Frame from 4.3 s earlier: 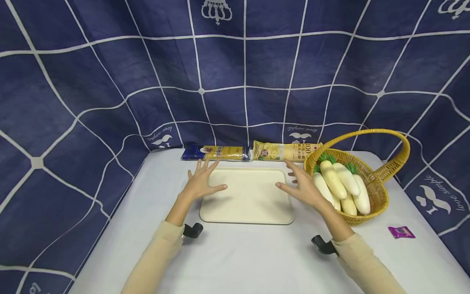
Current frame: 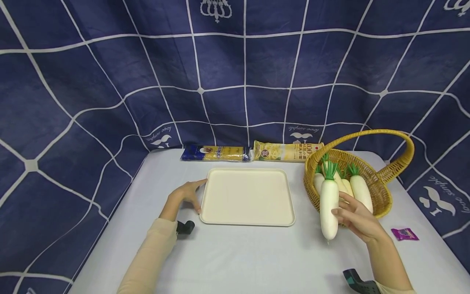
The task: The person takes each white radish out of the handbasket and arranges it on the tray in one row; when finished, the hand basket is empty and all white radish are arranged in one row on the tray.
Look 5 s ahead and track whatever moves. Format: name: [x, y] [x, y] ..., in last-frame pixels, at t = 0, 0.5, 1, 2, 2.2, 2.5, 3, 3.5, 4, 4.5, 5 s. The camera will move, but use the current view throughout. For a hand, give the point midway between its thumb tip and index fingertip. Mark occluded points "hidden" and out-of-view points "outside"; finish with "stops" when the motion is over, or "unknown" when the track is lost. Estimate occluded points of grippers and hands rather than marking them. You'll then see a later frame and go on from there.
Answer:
white radish with green top: [329, 207] [319, 208] [309, 207] [275, 190] [270, 187] [260, 183] [245, 182] [230, 187] [222, 194] [221, 197] [219, 197]
right hand: [333, 205] [325, 203] [311, 201] [276, 185] [269, 183] [260, 179] [243, 178] [227, 184] [219, 192] [217, 194] [215, 196]

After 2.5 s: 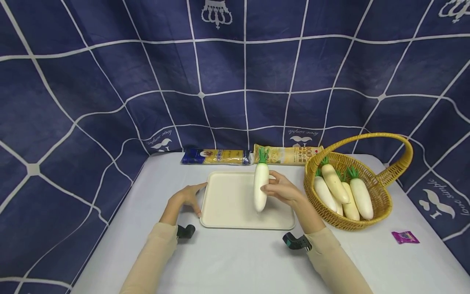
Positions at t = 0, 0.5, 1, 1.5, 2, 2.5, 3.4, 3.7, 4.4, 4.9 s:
white radish with green top: [261, 186] [245, 185] [230, 190] [223, 197] [221, 200] stops
right hand: [261, 182] [244, 181] [228, 187] [220, 195] [218, 197] [216, 199] [218, 198] [224, 197] [256, 199] [289, 199]

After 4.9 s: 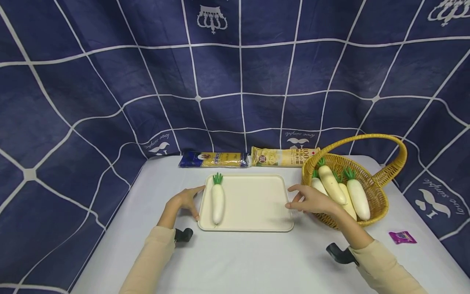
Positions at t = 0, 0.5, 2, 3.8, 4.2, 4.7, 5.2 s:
yellowish white radish with green top: [331, 185] [331, 185] [333, 186] [337, 187] [338, 191] [340, 198] [343, 208]
right hand: [286, 200] [319, 192] [325, 176] [334, 176] [336, 178] [339, 184] [342, 194]

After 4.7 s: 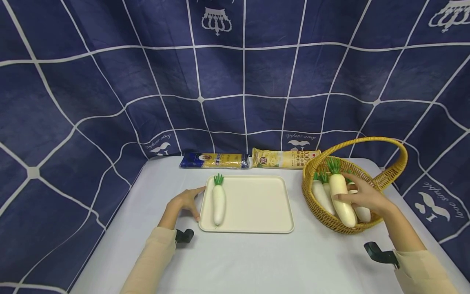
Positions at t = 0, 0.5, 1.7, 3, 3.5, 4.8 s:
yellowish white radish with green top: [342, 199] [345, 209] [332, 224] [305, 224] [289, 217] [251, 204]
right hand: [340, 186] [343, 196] [330, 211] [300, 211] [284, 206] [246, 195]

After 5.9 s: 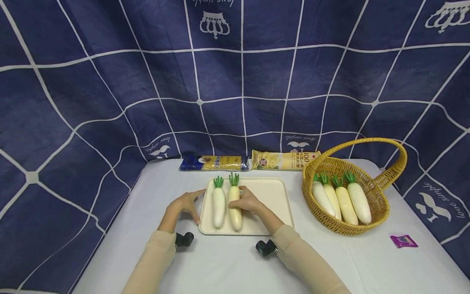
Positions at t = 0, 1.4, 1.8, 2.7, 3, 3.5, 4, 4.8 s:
right hand: [231, 199] [229, 200] [232, 202] [233, 203] [234, 205] [232, 206] [240, 204] [287, 206]

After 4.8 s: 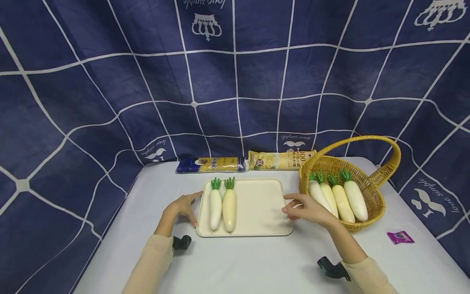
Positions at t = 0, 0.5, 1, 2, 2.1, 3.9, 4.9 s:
white radish with green top: [355, 200] [355, 200] [355, 200] [355, 200] [355, 200] hidden [347, 185]
right hand: [283, 206] [323, 199] [348, 193] [355, 190] [355, 191] unknown

